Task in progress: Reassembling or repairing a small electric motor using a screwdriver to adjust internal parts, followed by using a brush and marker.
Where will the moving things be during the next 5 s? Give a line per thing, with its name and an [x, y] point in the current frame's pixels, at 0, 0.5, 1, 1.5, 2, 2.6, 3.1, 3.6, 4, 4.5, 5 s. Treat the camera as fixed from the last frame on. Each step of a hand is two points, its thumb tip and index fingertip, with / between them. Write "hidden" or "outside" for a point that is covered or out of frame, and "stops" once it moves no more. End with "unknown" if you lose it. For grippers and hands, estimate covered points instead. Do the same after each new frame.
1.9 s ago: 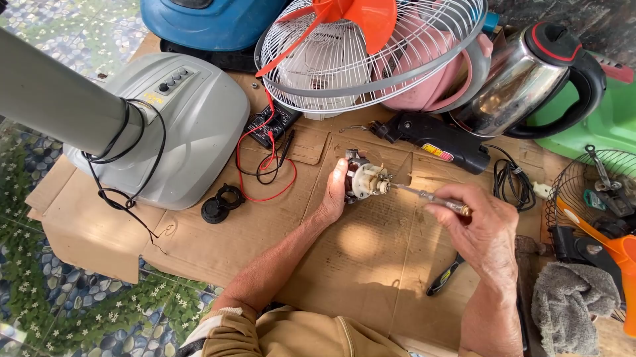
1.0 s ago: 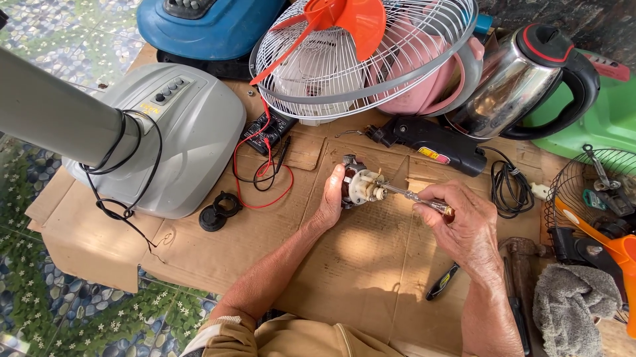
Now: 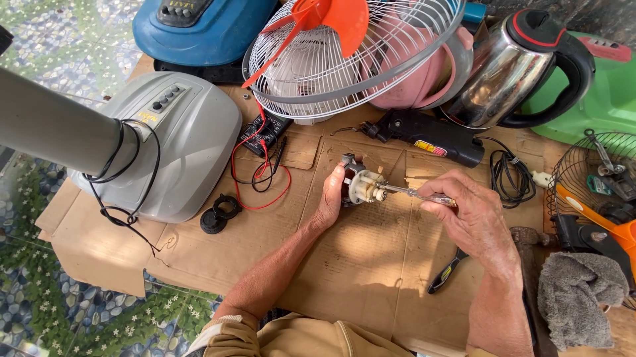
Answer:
left hand: [346, 166]/[370, 158] [346, 167]/[370, 158] [348, 170]/[368, 157] [344, 169]/[367, 157] [332, 165]/[357, 158] [342, 166]/[366, 157] stops
right hand: [420, 200]/[420, 192] [420, 197]/[421, 187] [419, 184]/[426, 179] [421, 202]/[416, 196] [431, 201]/[427, 194] [422, 196]/[419, 189] [422, 199]/[421, 189] [422, 194]/[423, 183] [421, 194]/[422, 184] [424, 195]/[417, 186] [415, 206]/[415, 198]

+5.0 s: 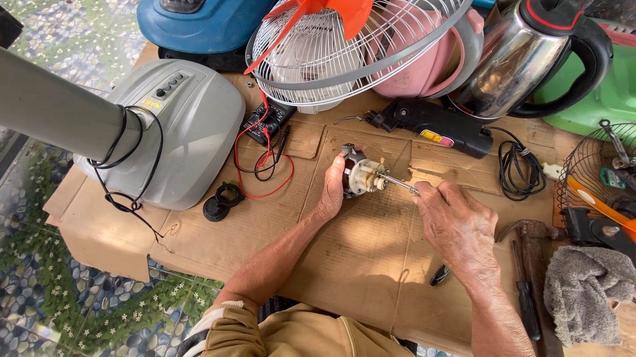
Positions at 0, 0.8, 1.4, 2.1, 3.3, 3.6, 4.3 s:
small electric motor with cream gearbox: [363, 174] [359, 173] [359, 173] [352, 172] [355, 173] [354, 171] [350, 169]
clear-handled tester screwdriver: [414, 190] [414, 186] [416, 192] [431, 184] [421, 183] [416, 185] [417, 180]
left hand: [345, 157]/[368, 148] [342, 155]/[366, 147] [338, 156]/[361, 146] [330, 149]/[363, 150] [332, 152]/[364, 151] [333, 154]/[361, 146] [328, 146]/[360, 149]
right hand: [418, 196]/[418, 189] [423, 194]/[415, 180] [414, 207]/[426, 186] [433, 186]/[442, 179] [424, 184]/[428, 177] [415, 189]/[428, 189] [419, 182]/[430, 183]

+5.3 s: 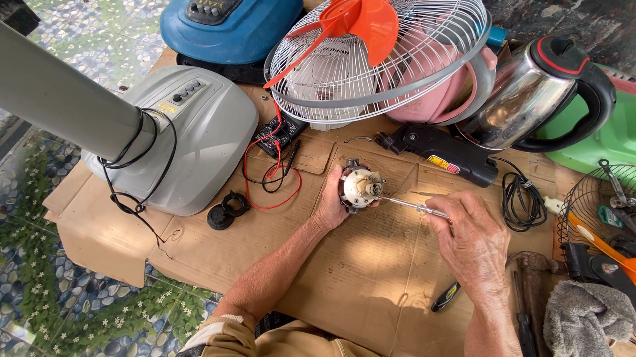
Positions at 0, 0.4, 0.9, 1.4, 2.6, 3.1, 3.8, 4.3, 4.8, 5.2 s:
clear-handled tester screwdriver: [422, 208] [420, 209] [422, 209] [419, 211] [418, 215] [420, 218] [419, 218] [413, 216] [413, 217] [409, 226]
left hand: [339, 162]/[369, 170] [338, 162]/[371, 166] [338, 163]/[371, 167] [338, 161]/[371, 167] [341, 164]/[372, 167] [338, 164]/[369, 166] [341, 165]/[372, 166] [348, 172]/[374, 168] stops
right hand: [426, 210]/[431, 203] [422, 213]/[426, 207] [424, 210]/[429, 204] [420, 215]/[426, 206] [421, 221]/[428, 214] [418, 234]/[430, 217] [422, 224]/[427, 215] [416, 220]/[418, 212] [418, 222]/[421, 213] [410, 232]/[412, 221]

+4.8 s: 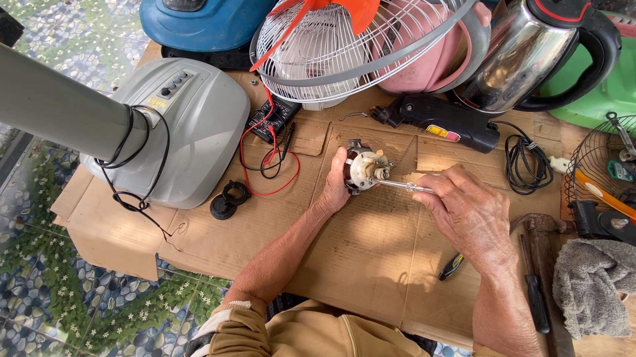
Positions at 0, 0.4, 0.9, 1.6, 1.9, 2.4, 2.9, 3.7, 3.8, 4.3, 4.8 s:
right hand: [417, 192]/[419, 183] [409, 203]/[411, 192] [416, 186]/[425, 174] [420, 187]/[420, 180] [414, 195]/[423, 180] [414, 195]/[426, 190] [416, 190]/[420, 184] stops

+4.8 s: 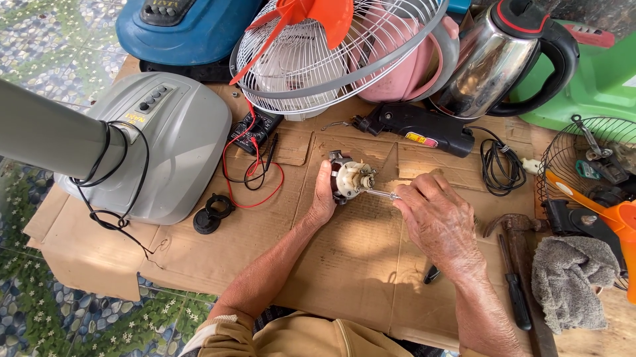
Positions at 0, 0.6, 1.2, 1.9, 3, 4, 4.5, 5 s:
small electric motor with cream gearbox: [350, 178] [349, 178] [347, 177] [346, 176] [351, 179] [379, 140] [385, 139] [383, 162]
clear-handled tester screwdriver: [397, 197] [398, 198] [393, 200] [392, 200] [385, 215] [446, 201] [464, 202] [459, 213]
left hand: [328, 163]/[350, 156] [328, 161]/[351, 157] [325, 160]/[349, 155] [325, 161]/[349, 154] [333, 160]/[356, 153] [345, 122]/[370, 109] [352, 118]/[379, 104] [353, 140]/[376, 133]
right hand: [395, 196]/[398, 194] [396, 198]/[397, 197] [390, 202]/[395, 197] [397, 202]/[395, 196] [367, 228]/[382, 220] [439, 210]/[446, 202] [478, 201]/[474, 197] [453, 218]/[458, 213]

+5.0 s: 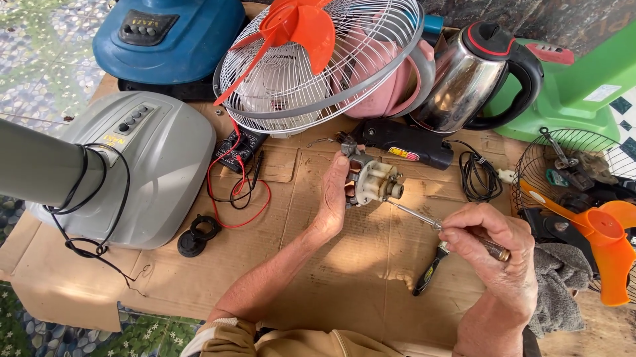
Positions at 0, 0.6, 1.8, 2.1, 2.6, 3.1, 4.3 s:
small electric motor with cream gearbox: [371, 179] [356, 198] [346, 200] stops
clear-handled tester screwdriver: [446, 229] [418, 225] [395, 221] [391, 222] [392, 221] [391, 215] [399, 217]
left hand: [341, 158]/[363, 151] [327, 176]/[360, 178] [318, 179]/[353, 180] [319, 177]/[354, 180] [319, 178]/[356, 181] [319, 179]/[356, 184] [325, 181]/[365, 190]
right hand: [441, 234]/[446, 230] [410, 229]/[408, 225] [395, 218]/[389, 223] [386, 217]/[380, 223] [384, 222]/[389, 214] [386, 216]/[400, 213] [402, 219]/[403, 215]

